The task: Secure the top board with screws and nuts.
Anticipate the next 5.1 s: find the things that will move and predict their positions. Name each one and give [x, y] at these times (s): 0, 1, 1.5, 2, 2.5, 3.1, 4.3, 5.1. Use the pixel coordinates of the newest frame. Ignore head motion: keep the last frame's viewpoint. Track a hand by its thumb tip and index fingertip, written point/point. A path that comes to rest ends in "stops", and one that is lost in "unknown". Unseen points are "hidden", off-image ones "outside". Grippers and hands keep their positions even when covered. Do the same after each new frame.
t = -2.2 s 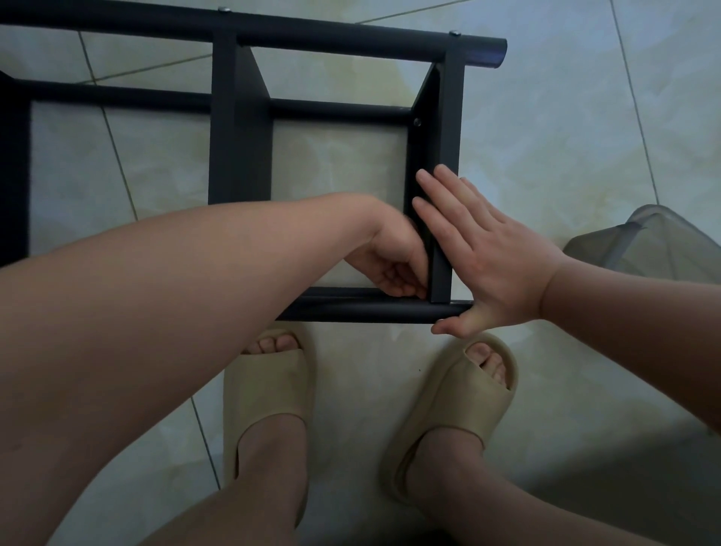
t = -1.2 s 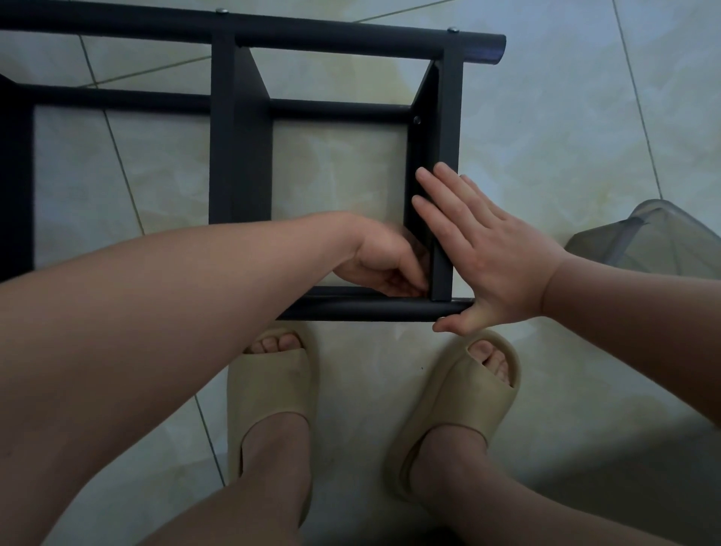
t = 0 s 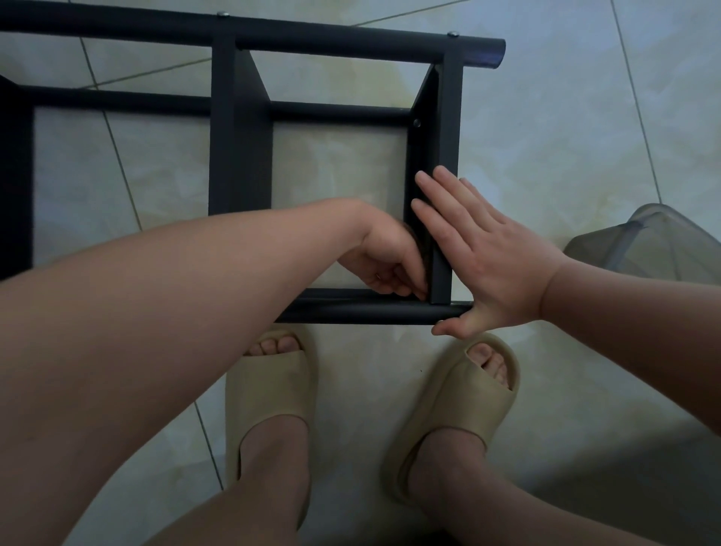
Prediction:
right hand: [419, 316]/[422, 190] [422, 316]/[431, 186] stops

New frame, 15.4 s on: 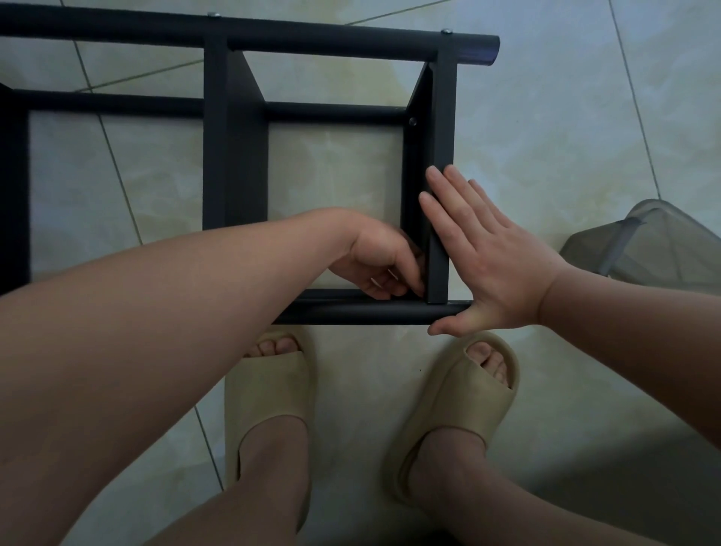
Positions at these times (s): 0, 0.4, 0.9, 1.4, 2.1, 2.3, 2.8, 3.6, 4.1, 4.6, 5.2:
black metal shelf rack: [233, 164] [235, 164] [236, 164] [244, 160] [232, 164] [237, 182] [210, 168] [202, 107] stops
translucent gray plastic box: [651, 253] [651, 253] [651, 253] [651, 253] [651, 253] [651, 253] [651, 253] [651, 253] [651, 253] [651, 253] [663, 300]
left hand: [417, 293]/[428, 289] [421, 293]/[427, 289] [420, 293]/[431, 288] [391, 324]/[348, 330] [438, 108]/[407, 82] [441, 113]/[408, 112] outside outside outside [621, 276]/[590, 254] [612, 276]/[594, 275]
right hand: [419, 318]/[428, 188] [418, 317]/[427, 189] [418, 317]/[427, 189] [424, 328]/[426, 187] [575, 244]/[680, 5] [576, 220]/outside [430, 37]/outside outside outside [644, 326]/[629, 312] [641, 317]/[626, 309]

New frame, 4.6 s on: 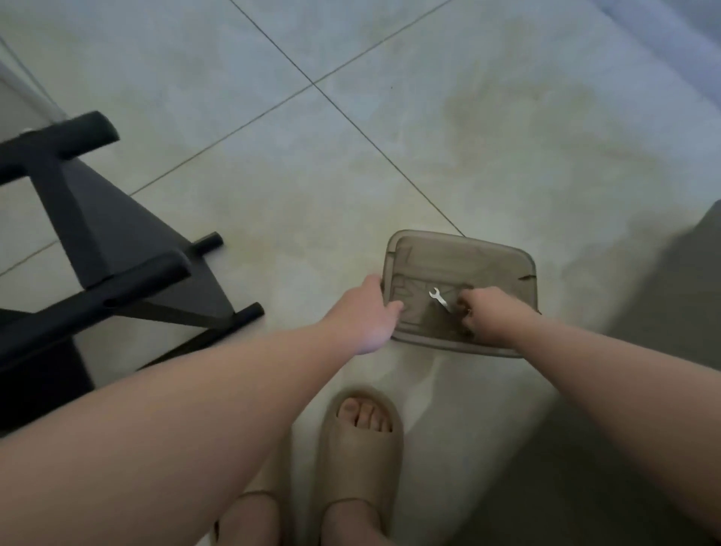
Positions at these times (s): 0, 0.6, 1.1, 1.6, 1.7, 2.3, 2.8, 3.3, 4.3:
black metal shelf rack: [68, 293] [68, 293] [68, 293] [68, 293] [68, 293] outside outside outside outside
small silver screw: hidden hidden hidden [463, 266] [445, 241] [68, 331] [92, 307] [89, 303] hidden
left hand: [398, 299]/[381, 288] [396, 300]/[387, 305] [400, 300]/[389, 304] [383, 317]/[359, 324] [366, 321]/[339, 329] outside [103, 269]/[117, 299] [98, 264]/[118, 297] [100, 265]/[123, 293]
right hand: [470, 318]/[460, 310] [473, 309]/[464, 306] [476, 307]/[471, 300] [473, 266]/[456, 262] [446, 243]/[443, 243] [123, 312]/[82, 332] [136, 305]/[122, 307] [133, 303]/[118, 310] [130, 310]/[124, 324]

